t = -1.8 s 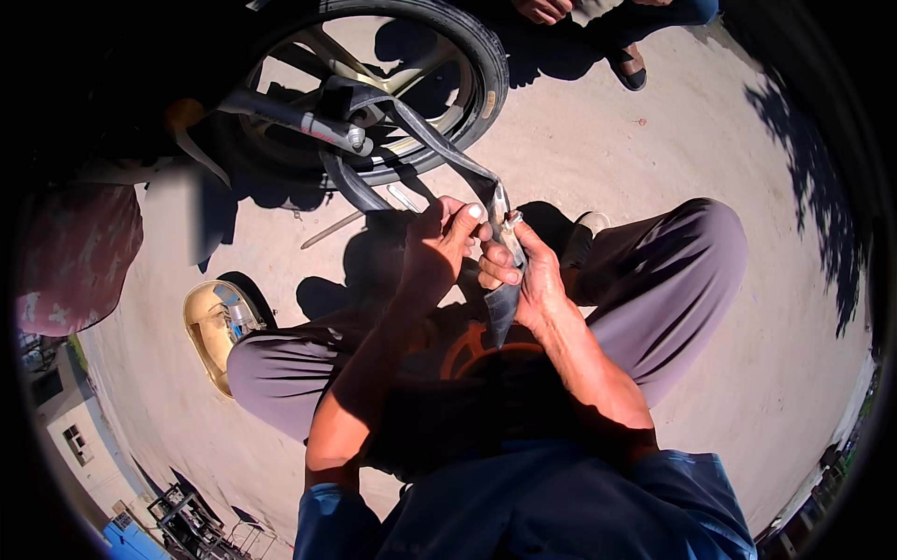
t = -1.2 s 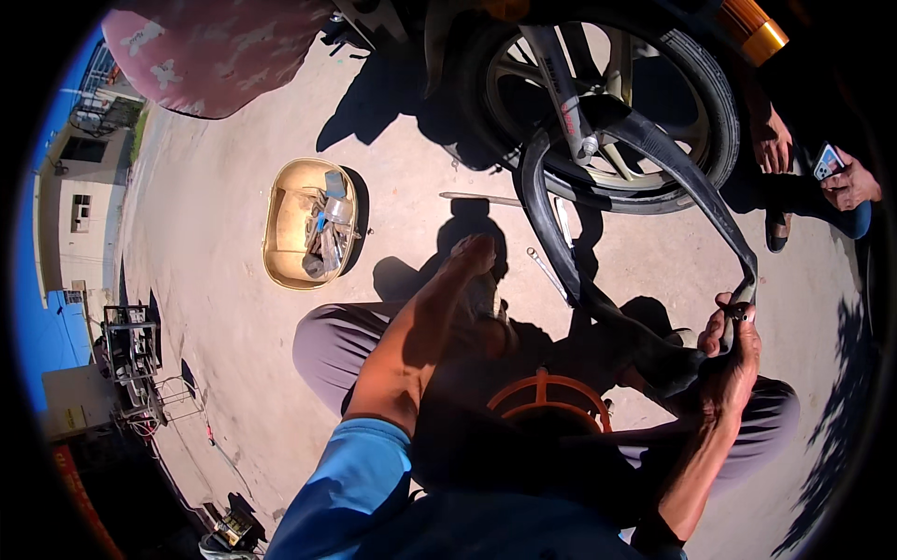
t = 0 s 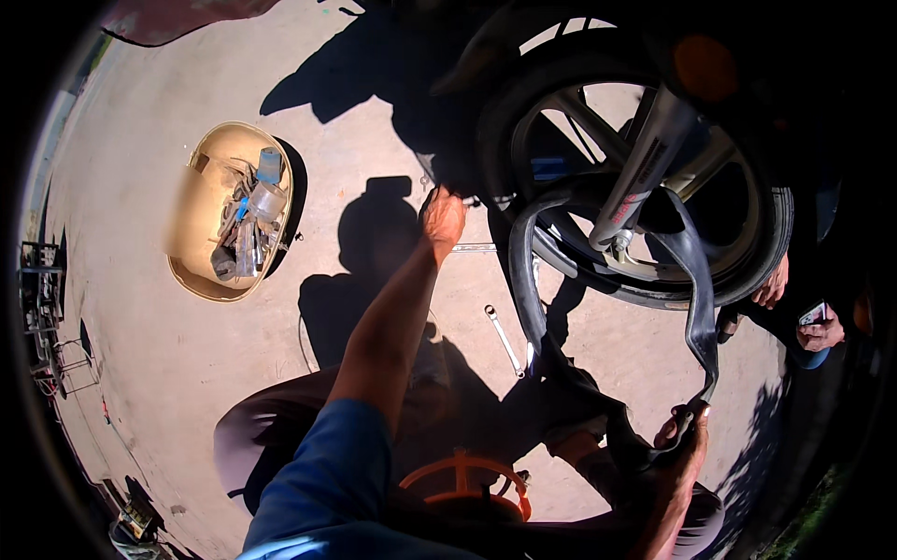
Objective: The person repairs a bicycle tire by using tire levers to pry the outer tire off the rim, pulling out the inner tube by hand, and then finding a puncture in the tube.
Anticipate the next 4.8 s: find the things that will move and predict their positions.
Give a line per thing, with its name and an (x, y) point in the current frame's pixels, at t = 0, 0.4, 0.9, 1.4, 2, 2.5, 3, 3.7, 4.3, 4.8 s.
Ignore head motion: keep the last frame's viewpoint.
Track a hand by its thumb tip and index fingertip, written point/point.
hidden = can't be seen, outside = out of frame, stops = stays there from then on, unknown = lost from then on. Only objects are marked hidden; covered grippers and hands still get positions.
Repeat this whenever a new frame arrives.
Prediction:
black rubber inner tube: (697, 273) (697, 271) (698, 266) (698, 272) (717, 313) (706, 351) (708, 365) (713, 366) (712, 359) (714, 352)
left hand: (463, 204)/(461, 193) (458, 203)/(453, 200) (463, 193)/(461, 193) (422, 191)/(422, 184) (426, 225)/(420, 219) (577, 351)/(569, 362) (685, 419)/(688, 402) (686, 413)/(695, 409) (679, 417)/(703, 412) (677, 397)/(695, 379)
right hand: (710, 404)/(681, 413) (706, 403)/(679, 408) (699, 404)/(675, 404) (683, 402)/(670, 395) (675, 410)/(675, 396) (674, 409)/(664, 405) (690, 413)/(655, 418) (700, 403)/(666, 418) (697, 399)/(661, 415) (699, 395)/(667, 406)

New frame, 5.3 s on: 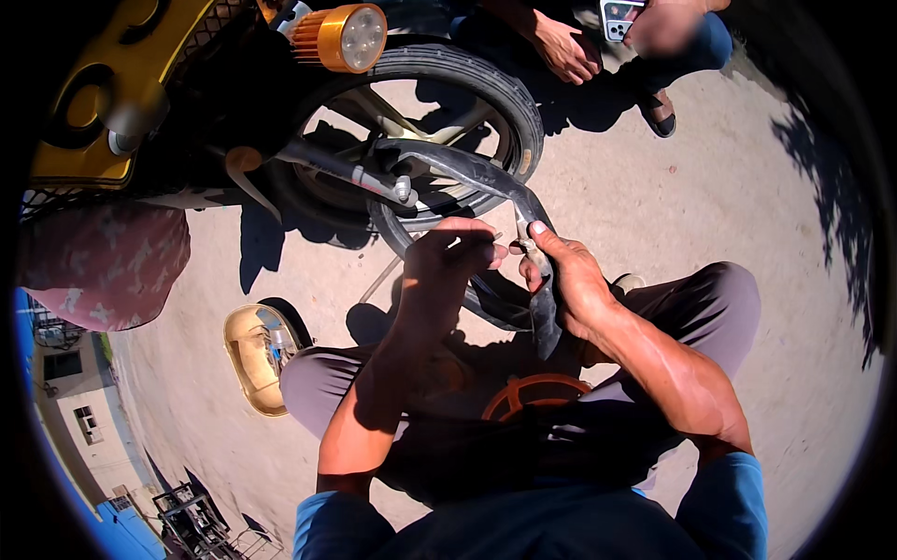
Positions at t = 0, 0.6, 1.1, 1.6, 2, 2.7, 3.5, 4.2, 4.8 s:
small metal valve tool: (495, 237) (497, 230) (499, 224) (504, 229) (501, 230) (504, 229) (511, 223) (508, 225) (495, 220)
left hand: (495, 251)/(490, 229) (484, 229)/(481, 206) (487, 227)/(484, 214) (496, 235)/(494, 223) (493, 230)/(496, 218) (495, 230)/(497, 217) (502, 224)/(515, 212) (510, 231)/(509, 216) (495, 224)/(496, 210)

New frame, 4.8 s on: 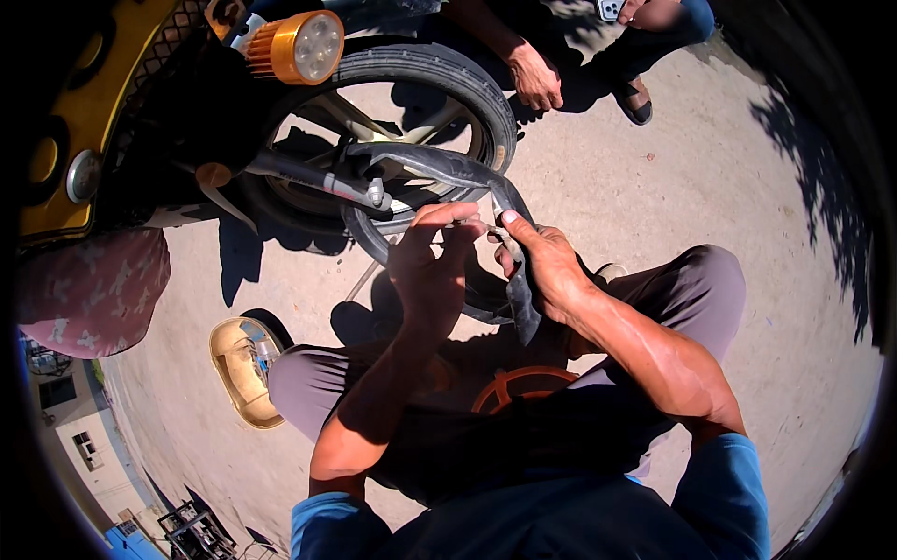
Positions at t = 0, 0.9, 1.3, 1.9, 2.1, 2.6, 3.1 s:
black rubber inner tube: (476, 174) (475, 170) (477, 170) (481, 166) (477, 169) (481, 122) (462, 139)
left hand: (470, 226)/(470, 212) (459, 227)/(460, 210) (467, 227)/(470, 214) (457, 239)/(462, 221) (465, 255)/(471, 237) (404, 273)/(404, 269) (367, 268)/(358, 267)
right hand: (509, 213)/(500, 244) (508, 212)/(501, 248) (507, 212)/(500, 244) (488, 226)/(493, 229) (488, 229)/(497, 237) (499, 176)/(509, 171) (505, 206)/(512, 190)

